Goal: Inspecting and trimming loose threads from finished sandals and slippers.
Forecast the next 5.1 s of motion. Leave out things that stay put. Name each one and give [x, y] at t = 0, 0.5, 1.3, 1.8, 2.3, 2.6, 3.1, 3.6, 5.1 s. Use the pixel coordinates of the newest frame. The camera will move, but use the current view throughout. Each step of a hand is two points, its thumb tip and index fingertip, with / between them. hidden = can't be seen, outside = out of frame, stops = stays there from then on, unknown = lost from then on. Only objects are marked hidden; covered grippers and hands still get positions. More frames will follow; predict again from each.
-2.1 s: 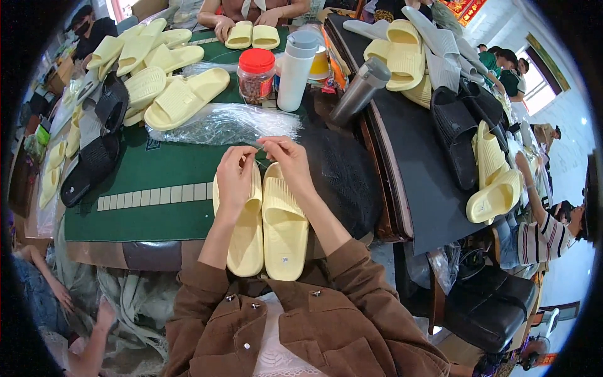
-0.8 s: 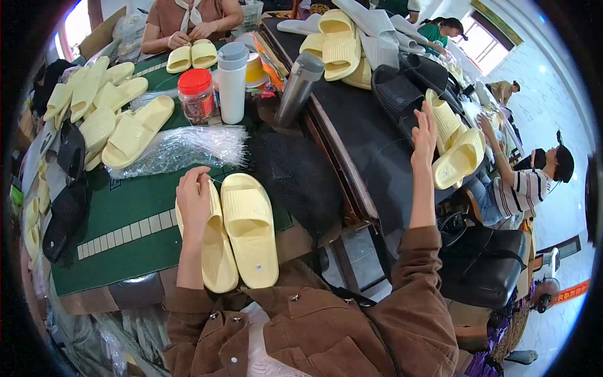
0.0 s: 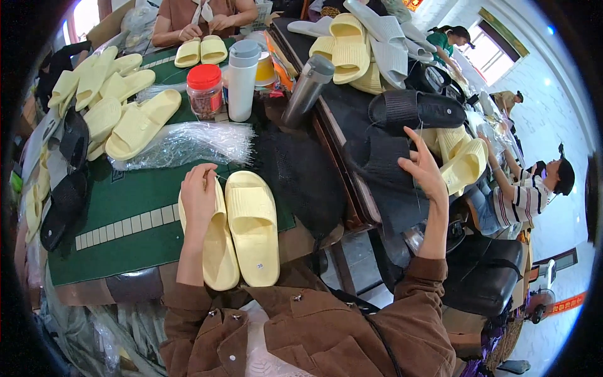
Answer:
pair of pale yellow slippers: [235, 229] [235, 229] [231, 226] [116, 247] [72, 264] [69, 265] [58, 278] stops
black slipper: [386, 162] [392, 159] [383, 164] [384, 159] [373, 175] [274, 218] [191, 225] [203, 231] hidden
black slipper with size sticker: [416, 110] [419, 123] [410, 135] [410, 143] [392, 154] [298, 178] [217, 186] [233, 203] [251, 224]
left hand: [211, 172]/[214, 168] [209, 173]/[211, 167] [245, 251]/[239, 226] [124, 257]/[116, 241] [76, 271]/[71, 261] [77, 270]/[65, 259] [139, 246]/[132, 230] [186, 229]/[166, 203] unknown
right hand: [402, 160]/[406, 129] [407, 152]/[412, 131] [415, 151]/[401, 128] [420, 151]/[404, 128] [409, 162]/[404, 138] [327, 190]/[310, 163] [226, 198]/[217, 177] [253, 190]/[252, 172] [248, 151]/[251, 141]

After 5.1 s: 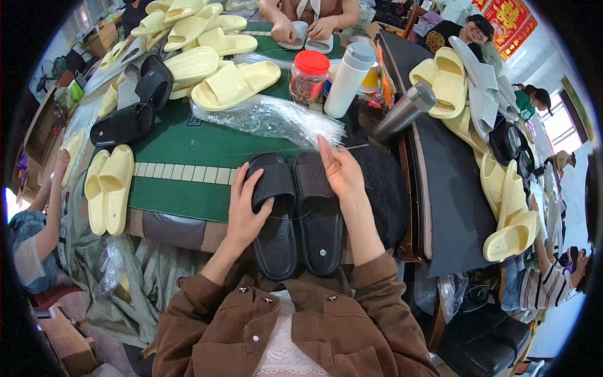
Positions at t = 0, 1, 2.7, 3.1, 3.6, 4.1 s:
thin clear plastic tie: [343, 148] [335, 160] [316, 211] [309, 182] [304, 182] [301, 163]
right hand: [333, 147]/[337, 139] [334, 167]/[326, 159] [318, 219]/[317, 209] [309, 202]/[306, 204] [313, 214]/[313, 203] [303, 147]/[301, 145]

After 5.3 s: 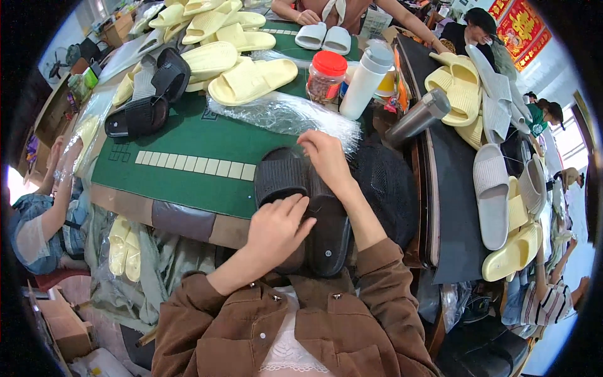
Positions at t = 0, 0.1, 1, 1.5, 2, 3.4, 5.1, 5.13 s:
thin clear plastic tie: [307, 172] [304, 162] [307, 141] [310, 143] [308, 142] [308, 141] [314, 148] [314, 148]
left hand: [311, 223]/[303, 204] [302, 192]/[301, 179] [303, 141]/[302, 140] [307, 145]/[304, 143] [304, 145]/[302, 144] [304, 140]/[301, 138] [303, 145]/[307, 143] [303, 145]/[307, 143]
right hand: [305, 143]/[302, 139] [306, 142]/[302, 140] [313, 142]/[309, 137] [313, 143]/[310, 139] [314, 145]/[312, 140] [313, 142]/[312, 140] [352, 132]/[338, 132] [361, 134]/[347, 134]

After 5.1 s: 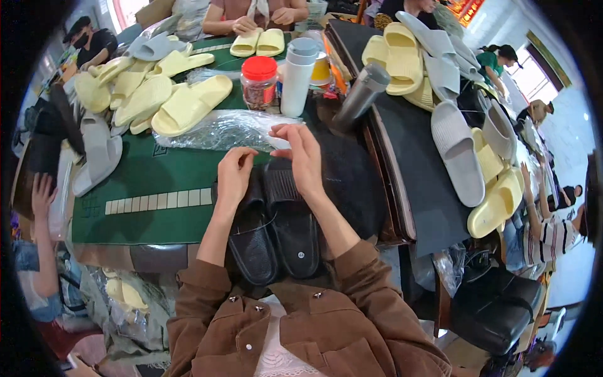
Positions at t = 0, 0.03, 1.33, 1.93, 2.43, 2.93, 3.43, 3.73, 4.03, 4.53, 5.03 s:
black slipper: [251, 230] [251, 230] [251, 230] [251, 230] [251, 230] [251, 230] [251, 230] [251, 230] [251, 230] [239, 217] [132, 220]
black slipper with size sticker: [291, 218] [291, 218] [291, 218] [291, 218] [291, 218] [291, 218] [291, 218] [291, 218] [291, 218] [290, 215] [168, 220]
light grey slipper with size sticker: [499, 130] [499, 130] [505, 123] [463, 130] [525, 151] [481, 125] [471, 141] [467, 138] [468, 138] [428, 142] [429, 144]
light grey slipper: [458, 153] [458, 153] [458, 153] [433, 148] [453, 148] [436, 154] [436, 154] [434, 160] [433, 157] [405, 181] [405, 181]
left hand: [250, 155]/[253, 152] [250, 155]/[254, 152] [250, 157]/[253, 152] [250, 157]/[254, 152] [251, 157]/[254, 153] [251, 157]/[254, 152] [250, 156]/[254, 152] [244, 158]/[250, 151] [273, 237]/[277, 224] [278, 237]/[271, 214] [147, 226]/[143, 220]
right hand: [290, 130]/[277, 134] [298, 129]/[285, 134] [493, 112]/[495, 116] [457, 134]/[468, 128] [496, 138]/[531, 139] [470, 131]/[492, 123] [457, 142]/[465, 132] [454, 151]/[461, 136] [458, 146]/[457, 134] [445, 160]/[442, 151] [440, 170]/[438, 153]

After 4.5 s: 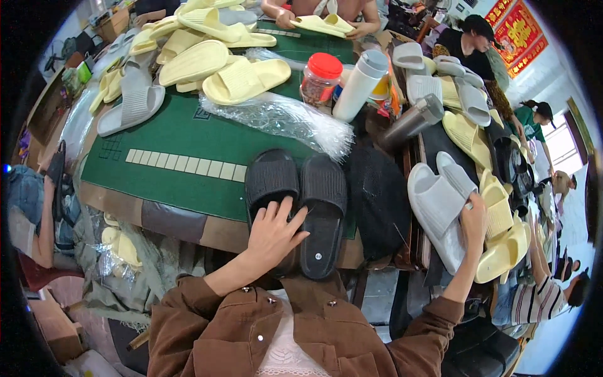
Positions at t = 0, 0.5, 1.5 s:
black slipper: [272, 203] [157, 174] [98, 169]
black slipper with size sticker: [321, 215] [194, 185] [119, 173]
light grey slipper with size sticker: [460, 184] [459, 186] [317, 181]
light grey slipper: [437, 213] [436, 214] [275, 190]
left hand: [302, 233]/[303, 209] [170, 185]/[167, 177] [168, 169]/[165, 148]
right hand: [470, 204]/[469, 195] [463, 212]/[465, 196] [310, 180]/[312, 168]

